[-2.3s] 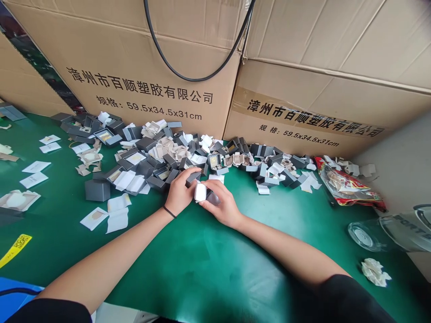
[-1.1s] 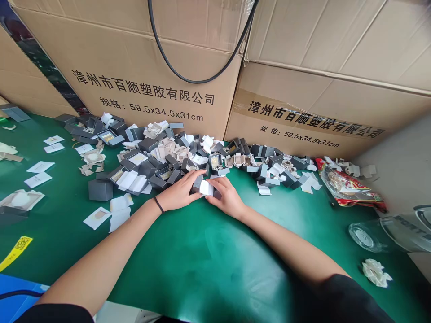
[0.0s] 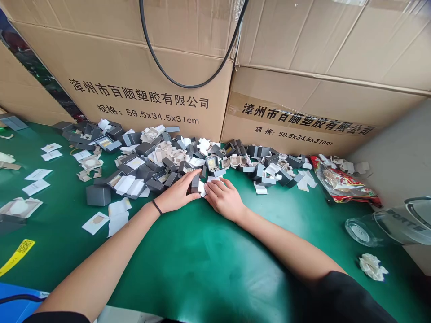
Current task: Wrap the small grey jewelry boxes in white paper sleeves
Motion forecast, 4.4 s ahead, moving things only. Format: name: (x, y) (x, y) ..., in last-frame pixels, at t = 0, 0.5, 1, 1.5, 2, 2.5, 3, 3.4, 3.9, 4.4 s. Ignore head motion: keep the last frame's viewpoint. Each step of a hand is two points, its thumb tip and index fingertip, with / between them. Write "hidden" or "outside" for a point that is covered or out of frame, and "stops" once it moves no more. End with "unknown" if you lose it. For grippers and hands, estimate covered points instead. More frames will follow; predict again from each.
small grey jewelry box: (196, 184) (198, 184) (201, 184) (201, 185) (201, 184) (200, 184) (200, 185) (197, 186) (204, 189) (202, 184)
left hand: (201, 194)/(202, 170) (202, 194)/(203, 170) (203, 194)/(205, 170) (203, 193)/(205, 170) (203, 194)/(206, 170) (202, 194)/(205, 169) (203, 194)/(206, 170) (203, 193)/(204, 173) (203, 193)/(205, 182) (197, 184)/(199, 177)
right hand: (206, 197)/(203, 189) (205, 196)/(205, 189) (205, 195)/(202, 186) (206, 195)/(204, 194) (207, 197)/(203, 193) (204, 199)/(203, 193) (202, 208)/(202, 191) (203, 199)/(200, 191) (208, 191)/(210, 178) (207, 190)/(210, 175)

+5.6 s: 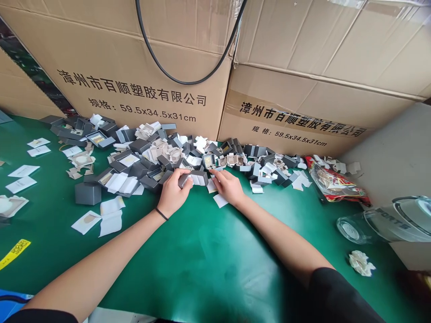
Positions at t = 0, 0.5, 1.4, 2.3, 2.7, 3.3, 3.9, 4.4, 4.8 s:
small grey jewelry box: (192, 179) (203, 190) (201, 188) (204, 190) (199, 186) (200, 187) (203, 192) (203, 192) (198, 185)
white paper sleeve: (197, 179) (208, 189) (206, 187) (208, 189) (203, 186) (203, 187) (206, 190) (208, 188) (203, 185)
left hand: (191, 178)/(190, 173) (208, 200)/(205, 183) (206, 198)/(202, 180) (209, 199)/(202, 181) (199, 188)/(200, 179) (199, 189)/(201, 180) (205, 198)/(208, 185) (205, 198)/(207, 186) (197, 187)/(197, 179)
right hand: (215, 180)/(211, 171) (208, 187)/(207, 179) (204, 192)/(207, 172) (206, 191)/(207, 179) (205, 195)/(204, 178) (204, 194)/(205, 178) (207, 190)/(207, 184) (208, 189)/(207, 183) (203, 196)/(205, 178)

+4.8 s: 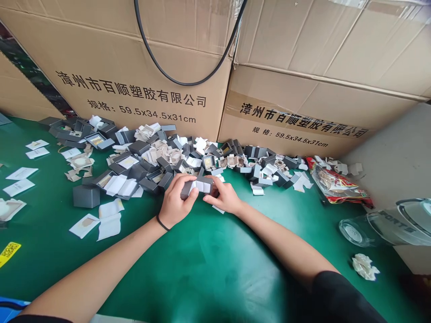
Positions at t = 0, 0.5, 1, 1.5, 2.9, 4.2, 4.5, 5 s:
small grey jewelry box: (197, 188) (195, 185) (190, 182) (202, 190) (203, 191) (206, 182) (210, 184) (235, 168)
white paper sleeve: (218, 209) (218, 209) (225, 195) (234, 192) stops
left hand: (197, 190)/(196, 181) (192, 186)/(193, 179) (187, 181)/(187, 176) (203, 193)/(202, 182) (200, 189)/(204, 177) (198, 194)/(214, 185) (198, 194)/(213, 184) (220, 175)/(239, 171)
right hand: (203, 198)/(205, 179) (210, 187)/(212, 186) (218, 178)/(224, 183) (205, 194)/(203, 181) (207, 192)/(205, 182) (203, 197)/(204, 183) (203, 196)/(204, 182) (236, 173)/(234, 160)

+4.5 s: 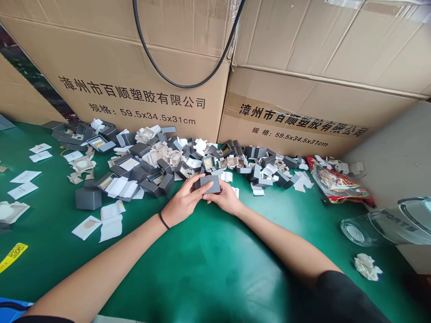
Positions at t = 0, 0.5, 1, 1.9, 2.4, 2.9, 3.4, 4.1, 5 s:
small grey jewelry box: (209, 185) (235, 168) (243, 161) hidden hidden hidden hidden hidden hidden
small grey jewelry box: (208, 164) hidden hidden (199, 178) (199, 175) (203, 179) (198, 181) (202, 177) (208, 180)
white paper sleeve: (235, 192) (235, 192) (235, 192) hidden hidden hidden (212, 201) (207, 188) (211, 181)
left hand: (198, 195)/(213, 185) (220, 176)/(238, 172) (236, 169)/(245, 153) (199, 188)/(200, 182) (198, 185)/(200, 179) (200, 190)/(203, 182) (217, 216)/(213, 205) (201, 189)/(204, 187) (202, 193)/(204, 194)
right hand: (203, 197)/(203, 183) (236, 173)/(234, 161) (251, 171)/(250, 152) (212, 189)/(206, 172) (218, 183)/(218, 178) (218, 181)/(221, 185) (221, 179)/(218, 187) (207, 191)/(207, 191) (218, 180)/(216, 184)

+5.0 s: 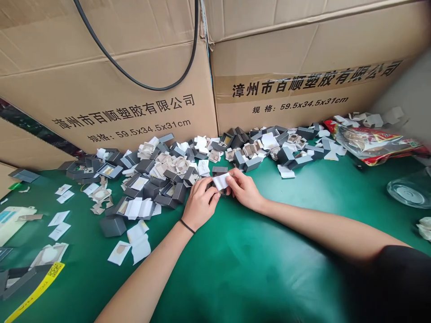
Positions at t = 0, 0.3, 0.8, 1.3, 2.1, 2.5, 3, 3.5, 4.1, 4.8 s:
small grey jewelry box: (218, 179) (216, 187) (218, 182) (219, 184) (216, 194) (220, 195) (219, 195) (217, 193) (218, 191) (218, 195)
white paper sleeve: (222, 181) (223, 175) (224, 175) (222, 179) (220, 182) (219, 191) (218, 190) (218, 187) (216, 189) (217, 194)
left hand: (216, 194)/(219, 194) (220, 196)/(217, 186) (218, 195)/(213, 174) (220, 195)/(220, 185) (209, 183)/(216, 182) (219, 188)/(221, 180) (219, 188)/(219, 177) (216, 187)/(217, 176) (213, 185)/(216, 178) (220, 193)/(218, 180)
right hand: (228, 177)/(228, 182) (230, 173)/(231, 175) (230, 172)/(231, 175) (227, 178)/(228, 180) (228, 177)/(228, 179) (221, 197)/(223, 198) (222, 199)/(220, 198) (225, 194)/(218, 199) (228, 186)/(216, 187) (227, 191)/(214, 194)

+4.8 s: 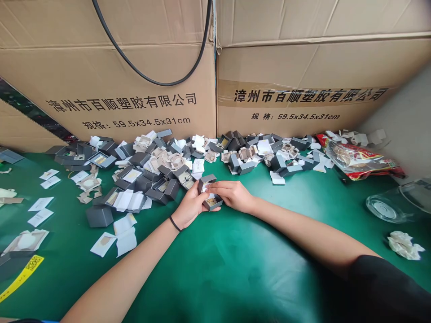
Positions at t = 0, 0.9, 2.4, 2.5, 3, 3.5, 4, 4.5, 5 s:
left hand: (213, 192)/(212, 180) (213, 190)/(213, 181) (215, 201)/(213, 184) (216, 199)/(213, 182) (215, 199)/(214, 183) (215, 200)/(215, 183) (214, 203)/(215, 184) (216, 205)/(217, 190) (215, 203)/(215, 189)
right hand: (219, 192)/(206, 193) (216, 190)/(217, 190) (214, 194)/(214, 192) (215, 194)/(215, 192) (216, 191)/(217, 191) (215, 193)/(216, 193) (215, 195)/(215, 195) (215, 194)/(220, 197) (213, 196)/(215, 195)

